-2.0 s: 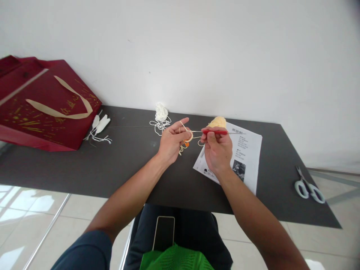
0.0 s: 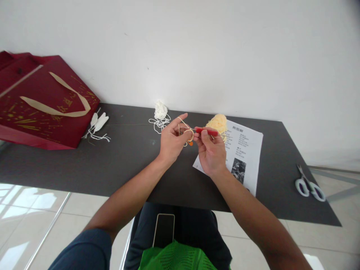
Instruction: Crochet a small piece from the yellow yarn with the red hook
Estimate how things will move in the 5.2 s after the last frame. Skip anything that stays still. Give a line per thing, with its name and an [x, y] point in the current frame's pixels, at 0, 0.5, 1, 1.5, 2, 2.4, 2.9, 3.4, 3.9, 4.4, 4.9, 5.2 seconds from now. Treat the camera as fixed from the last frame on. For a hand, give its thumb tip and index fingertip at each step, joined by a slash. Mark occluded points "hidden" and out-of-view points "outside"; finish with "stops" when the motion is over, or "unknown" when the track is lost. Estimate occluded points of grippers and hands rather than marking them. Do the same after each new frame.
red crochet hook: [206, 131] [215, 132] [217, 133] [210, 141] [202, 144] [202, 142] [214, 132] [218, 132] [218, 135] [218, 132] [216, 134] [213, 131]
small yellow crochet piece with orange stitch marker: [191, 137] [188, 137] [189, 136] [187, 135] [187, 132] [188, 130] [191, 135] [189, 137] [187, 138] [185, 138] [182, 137] [186, 136]
left hand: [194, 132]/[187, 114] [191, 132]/[186, 116] [191, 132]/[186, 116] [187, 129]/[182, 118] [187, 127]/[179, 115] [189, 126]/[182, 115] [194, 132]/[188, 116] [190, 134]/[189, 116] [189, 135]/[188, 119] [187, 136]/[190, 122] [183, 135]/[188, 121] [190, 133]/[189, 120]
right hand: [203, 130]/[203, 130] [209, 130]/[211, 131] [209, 132]/[212, 132] [202, 139]/[204, 137] [196, 142]/[195, 138] [194, 142]/[195, 136] [206, 132]/[208, 131] [210, 131]/[212, 132] [208, 134]/[212, 134] [211, 131]/[215, 132] [211, 134]/[213, 134] [209, 130]/[212, 130]

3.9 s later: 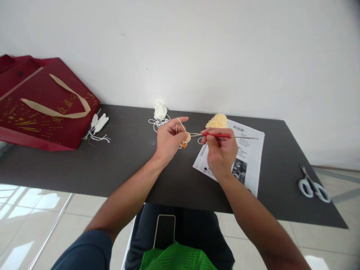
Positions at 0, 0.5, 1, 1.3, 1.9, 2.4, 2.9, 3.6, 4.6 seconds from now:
red crochet hook: [217, 135] [218, 132] [215, 133] [212, 130] [218, 131] [206, 148] [206, 143] [202, 143] [219, 134]
small yellow crochet piece with orange stitch marker: [187, 138] [184, 138] [181, 137] [185, 137] [188, 137] [187, 134] [186, 131] [187, 130] [190, 138]
left hand: [188, 135]/[188, 119] [186, 136]/[189, 122] [182, 135]/[187, 121] [189, 133]/[188, 120] [190, 133]/[189, 120] [188, 129]/[183, 117] [187, 126]/[177, 112] [187, 125]/[179, 112] [190, 134]/[185, 114]
right hand: [207, 134]/[211, 134] [210, 131]/[214, 131] [210, 133]/[213, 133] [208, 130]/[211, 130] [212, 130]/[215, 129] [198, 144]/[197, 141] [196, 142]/[197, 136] [192, 142]/[193, 136] [210, 132]/[214, 132]

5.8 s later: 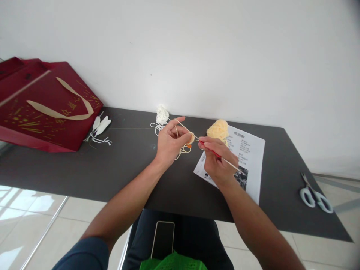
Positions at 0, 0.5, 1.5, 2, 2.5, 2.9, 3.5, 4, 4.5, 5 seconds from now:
red crochet hook: [211, 151] [213, 143] [221, 139] [222, 133] [214, 142] [209, 144] [213, 142] [220, 139] [222, 142] [221, 145]
small yellow crochet piece with orange stitch marker: [191, 139] [188, 137] [191, 144] [195, 147] [194, 143] [195, 145] [195, 144] [193, 144] stops
left hand: [194, 134]/[185, 118] [189, 131]/[178, 114] [190, 140]/[188, 118] [198, 144]/[196, 122] [194, 137]/[189, 119] [196, 139]/[189, 122] [197, 140]/[189, 121] [194, 139]/[187, 120] stops
right hand: [202, 148]/[203, 146] [205, 141]/[207, 136] [218, 133]/[217, 137] [228, 123]/[216, 137] [201, 140]/[208, 138] [197, 141]/[202, 138] [202, 139]/[206, 137] [208, 137]/[211, 138] [206, 140]/[212, 139] [204, 141]/[210, 141]

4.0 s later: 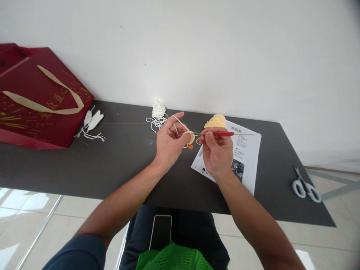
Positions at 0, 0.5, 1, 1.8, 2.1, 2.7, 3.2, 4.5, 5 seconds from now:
red crochet hook: [219, 133] [220, 136] [220, 140] [205, 150] [209, 142] [221, 131] [222, 135] [211, 136] [207, 138]
right hand: [206, 132]/[210, 132] [204, 134]/[210, 133] [202, 136]/[208, 136] [193, 143]/[194, 138] [195, 139]/[198, 133] [213, 129]/[207, 130] [208, 134]/[207, 133] [200, 133]/[201, 131] [197, 135]/[197, 132]

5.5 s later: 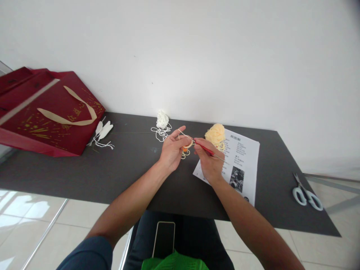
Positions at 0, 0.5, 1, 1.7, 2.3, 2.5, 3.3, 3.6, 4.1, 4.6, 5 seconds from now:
red crochet hook: [204, 148] [212, 141] [218, 140] [217, 141] [215, 140] [208, 140] [215, 143] [216, 143] [214, 147] [207, 152] [212, 146]
left hand: [192, 140]/[185, 127] [194, 141]/[185, 124] [193, 141]/[187, 124] [190, 146]/[191, 129] [192, 145]/[193, 133] [193, 142]/[190, 125] [191, 141]/[186, 123] [191, 139]/[185, 123] [190, 139]/[184, 123] [189, 136]/[181, 125] [189, 139]/[182, 126]
right hand: [195, 146]/[196, 141] [204, 139]/[207, 140] [209, 138]/[212, 140] [207, 140]/[211, 140] [210, 138]/[210, 139] [204, 138]/[203, 139] [207, 139]/[209, 141] [209, 140]/[211, 142] [204, 143]/[208, 143] [197, 150]/[198, 146] [203, 143]/[203, 142]

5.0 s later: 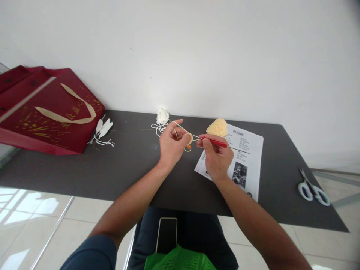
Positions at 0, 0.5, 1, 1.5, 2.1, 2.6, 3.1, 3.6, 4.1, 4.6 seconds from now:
red crochet hook: [214, 142] [209, 148] [205, 151] [218, 137] [219, 139] [221, 138] [214, 135] [212, 136] [206, 148] [210, 138]
left hand: [191, 135]/[183, 121] [191, 132]/[181, 121] [191, 133]/[186, 122] [196, 139]/[190, 122] [192, 139]/[186, 119] [192, 140]/[190, 122] [194, 135]/[189, 121] [195, 137]/[185, 113] [193, 133]/[184, 116] [193, 134]/[188, 121]
right hand: [205, 139]/[204, 137] [198, 145]/[198, 142] [195, 147]/[195, 143] [208, 135]/[212, 135] [208, 137]/[211, 137] [212, 136]/[215, 137] [209, 133]/[209, 134] [205, 135]/[206, 135] [196, 144]/[196, 139] [202, 137]/[204, 134]

